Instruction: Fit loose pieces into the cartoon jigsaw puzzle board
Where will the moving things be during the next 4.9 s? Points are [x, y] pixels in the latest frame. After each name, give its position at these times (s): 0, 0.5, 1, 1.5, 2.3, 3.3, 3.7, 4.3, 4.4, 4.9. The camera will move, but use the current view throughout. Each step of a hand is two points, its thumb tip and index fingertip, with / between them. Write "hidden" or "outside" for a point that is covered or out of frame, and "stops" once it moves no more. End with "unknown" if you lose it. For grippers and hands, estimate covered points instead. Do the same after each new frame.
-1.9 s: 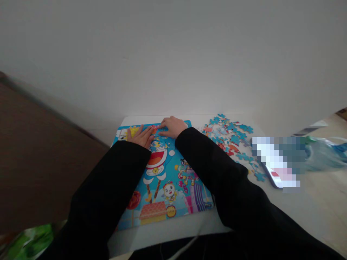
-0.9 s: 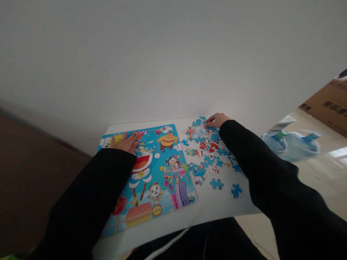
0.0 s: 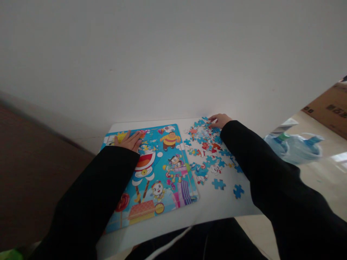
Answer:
multicolored jigsaw piece: hidden [211, 121] [206, 122] [188, 173] [177, 178] [172, 172] [172, 172] [173, 172] [173, 173] [182, 162]
left hand: [140, 139]/[141, 132] [140, 139]/[142, 132] [140, 139]/[142, 132] [133, 135]/[129, 124] [170, 200]/[169, 188] [170, 178]/[169, 174] [164, 177]/[166, 174] [163, 181]/[163, 180] stops
right hand: [209, 126]/[208, 120] [212, 126]/[209, 121] [206, 126]/[205, 122] [192, 176]/[187, 173] [181, 181]/[178, 175] [177, 176]/[175, 172] [177, 178]/[175, 172] [176, 178]/[175, 172] [177, 177]/[175, 171] [183, 161]/[184, 165]

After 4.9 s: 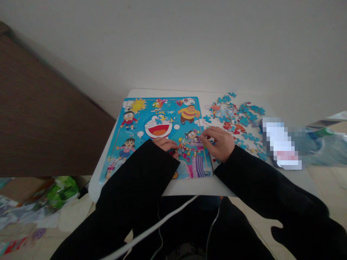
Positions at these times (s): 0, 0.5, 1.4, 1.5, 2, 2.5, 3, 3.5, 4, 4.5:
multicolored jigsaw piece: [200, 138] [193, 145] [197, 150] [197, 152] [199, 161] [193, 160] stops
left hand: [179, 150]/[178, 149] [178, 150]/[179, 148] [180, 150]/[179, 143] [179, 149]/[178, 142] [190, 169]/[188, 155] [193, 167]/[190, 160] [189, 165]/[191, 160] unknown
right hand: [201, 136]/[201, 141] [196, 148]/[194, 145] [198, 155]/[198, 147] [199, 159]/[198, 151] [203, 169]/[201, 164] [200, 173]/[195, 158] [202, 170]/[196, 162] [207, 169]/[201, 167] [202, 168]/[198, 162] [202, 168]/[198, 162]

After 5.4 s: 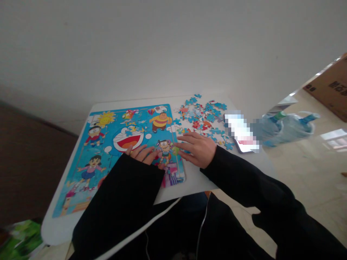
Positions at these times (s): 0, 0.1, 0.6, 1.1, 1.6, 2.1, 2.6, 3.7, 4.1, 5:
purple striped jigsaw piece: hidden hidden hidden hidden [217, 118] [215, 131] [173, 168] [173, 174] [175, 173] [172, 175]
left hand: [160, 162]/[158, 152] [157, 165]/[155, 153] [149, 177]/[145, 160] [152, 179]/[147, 161] [169, 178]/[165, 160] [158, 183]/[152, 166] [173, 193]/[171, 177] [172, 181]/[169, 169] [171, 172]/[171, 171] [172, 190]/[167, 181]
right hand: [180, 151]/[176, 144] [196, 142]/[191, 136] [219, 175]/[214, 157] [214, 128]/[213, 118] [215, 122]/[216, 113] [216, 136]/[214, 127] [178, 177]/[175, 174] [179, 184]/[176, 185] [180, 180]/[175, 177] [182, 192]/[175, 185]

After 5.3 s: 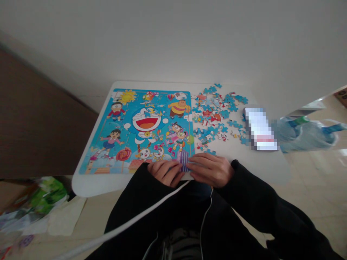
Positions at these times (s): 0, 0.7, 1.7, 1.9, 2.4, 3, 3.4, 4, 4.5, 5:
left hand: [183, 169]/[181, 165] [175, 155]/[171, 146] [173, 144]/[174, 140] [174, 144]/[174, 140] [171, 148]/[179, 140] [176, 159]/[177, 155] [180, 163]/[182, 162] [183, 173]/[182, 162] [177, 170]/[183, 161] [182, 175]/[184, 164]
right hand: [192, 172]/[187, 166] [193, 169]/[189, 166] [180, 146]/[176, 135] [179, 143]/[175, 133] [182, 156]/[181, 152] [188, 163]/[185, 158] [188, 163]/[186, 159] [188, 165]/[184, 160] [186, 164]/[186, 160] [171, 142]/[166, 134]

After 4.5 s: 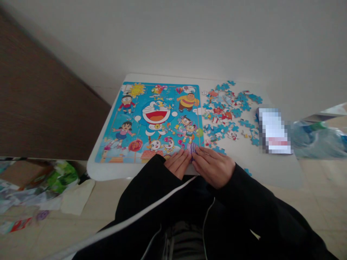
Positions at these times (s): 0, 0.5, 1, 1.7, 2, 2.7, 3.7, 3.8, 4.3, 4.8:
pink and white jigsaw piece: hidden hidden hidden hidden hidden hidden hidden hidden [229, 100] [231, 117]
left hand: [185, 165]/[191, 157] [189, 170]/[192, 159] [177, 177]/[181, 168] [172, 162]/[175, 155] [173, 159]/[176, 154] [174, 156]/[178, 152] [195, 160]/[199, 156] stops
right hand: [195, 160]/[194, 156] [180, 137]/[175, 128] [179, 151]/[178, 144] [192, 156]/[188, 153] [192, 157]/[188, 154] [192, 156]/[189, 154] [234, 138]/[231, 137] [239, 127]/[237, 126] [227, 104]/[228, 100] [231, 122]/[232, 117]

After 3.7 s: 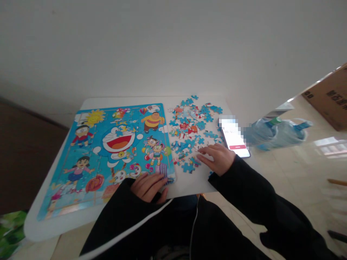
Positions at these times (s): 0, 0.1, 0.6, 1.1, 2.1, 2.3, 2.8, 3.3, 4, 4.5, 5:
pink and white jigsaw piece: hidden hidden [194, 114] [190, 137] [146, 178] [146, 177] [142, 173] stops
plain blue jigsaw piece: [215, 180] [215, 180] [215, 180] [215, 180] [215, 180] [215, 180] [213, 176] [204, 161] stops
left hand: [164, 185]/[166, 180] [164, 186]/[166, 181] [163, 187]/[166, 182] [162, 188]/[164, 182] [140, 186]/[145, 181] [143, 185]/[146, 180] [141, 177]/[142, 171] [143, 173]/[139, 167] stops
right hand: [199, 153]/[199, 152] [203, 142]/[202, 140] [192, 119]/[194, 114] [190, 141]/[192, 136] [162, 180]/[158, 178] [162, 179]/[158, 179] [215, 182]/[212, 175] [219, 149]/[224, 136] [229, 145]/[246, 128] [218, 126]/[214, 116] [216, 121]/[211, 114]

